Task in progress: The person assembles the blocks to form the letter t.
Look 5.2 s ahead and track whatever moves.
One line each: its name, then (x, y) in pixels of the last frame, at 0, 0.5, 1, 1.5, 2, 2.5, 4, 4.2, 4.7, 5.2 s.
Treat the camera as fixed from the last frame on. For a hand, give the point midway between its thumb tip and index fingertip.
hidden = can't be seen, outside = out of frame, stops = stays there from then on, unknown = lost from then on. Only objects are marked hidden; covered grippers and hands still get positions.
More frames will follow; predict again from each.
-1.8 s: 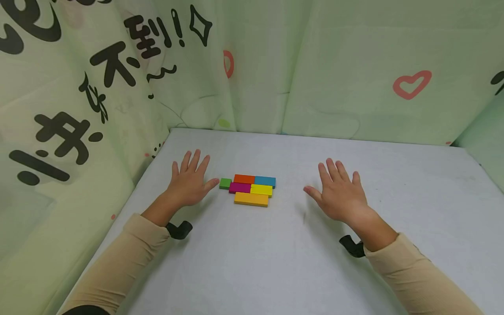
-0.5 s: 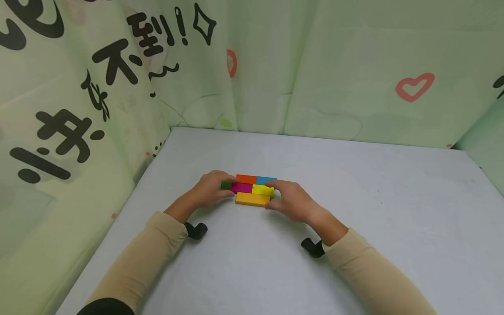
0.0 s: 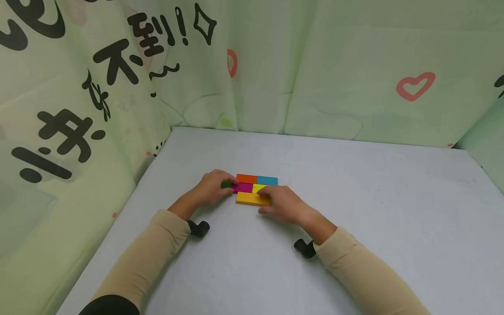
long orange-yellow block: (254, 199) (252, 205) (251, 211) (249, 213) (248, 213) (247, 215) (251, 222) (249, 228) (247, 234) (248, 237)
right hand: (265, 201) (266, 204) (264, 212) (260, 212) (257, 210) (255, 213) (258, 220) (257, 226) (256, 231) (256, 235)

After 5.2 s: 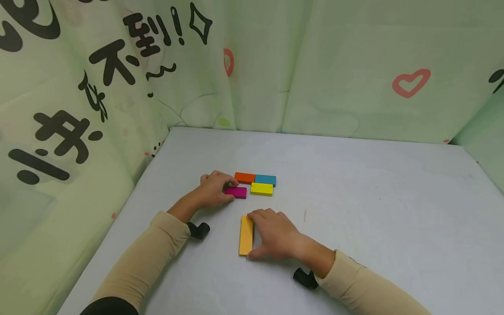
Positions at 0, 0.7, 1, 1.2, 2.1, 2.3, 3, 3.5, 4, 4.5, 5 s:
magenta block: (235, 192) (236, 193) (236, 193) (236, 194) (237, 201) (237, 203) (236, 207) stops
left hand: (243, 192) (243, 192) (243, 193) (243, 194) (244, 201) (244, 202) (244, 206) (244, 208) (244, 209) (244, 210) (248, 215)

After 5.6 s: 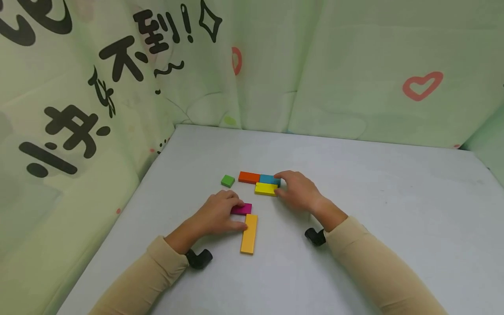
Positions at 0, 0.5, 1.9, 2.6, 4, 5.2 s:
red-orange block: (250, 178) (250, 178) (247, 175) (254, 180) (265, 206) (263, 210)
right hand: (280, 183) (268, 177) (256, 174) (262, 179) (272, 206) (269, 211)

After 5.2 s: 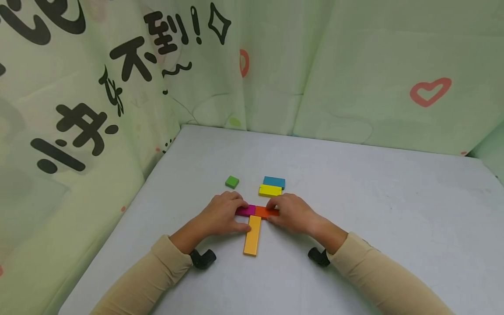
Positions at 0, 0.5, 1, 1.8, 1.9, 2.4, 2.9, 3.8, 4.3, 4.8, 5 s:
right hand: (273, 214) (272, 214) (273, 212) (280, 192) (280, 192) (281, 194) (281, 193) (277, 192) stops

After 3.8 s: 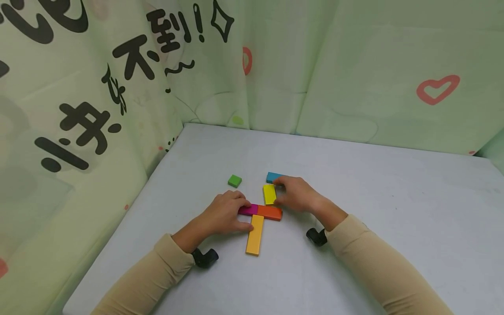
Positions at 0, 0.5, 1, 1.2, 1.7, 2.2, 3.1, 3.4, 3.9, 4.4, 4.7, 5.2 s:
right hand: (279, 191) (278, 189) (277, 190) (276, 190) (275, 188) (271, 189) (269, 192) (269, 192) (268, 192) (267, 193) (268, 193) (267, 198)

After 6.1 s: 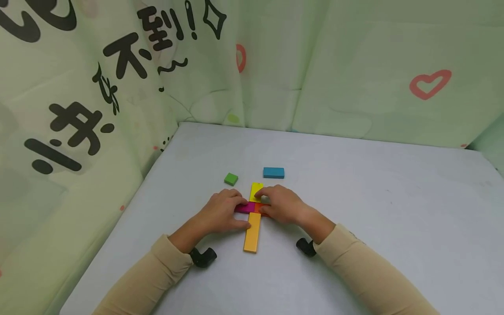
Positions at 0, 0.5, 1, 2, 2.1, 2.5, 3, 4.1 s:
small green block: (231, 179) (231, 179) (231, 179) (226, 180) (226, 180) (224, 181) (225, 182) (231, 201)
left hand: (256, 214) (256, 214) (250, 196) (236, 181) (236, 181) (234, 181) (235, 182) (240, 200)

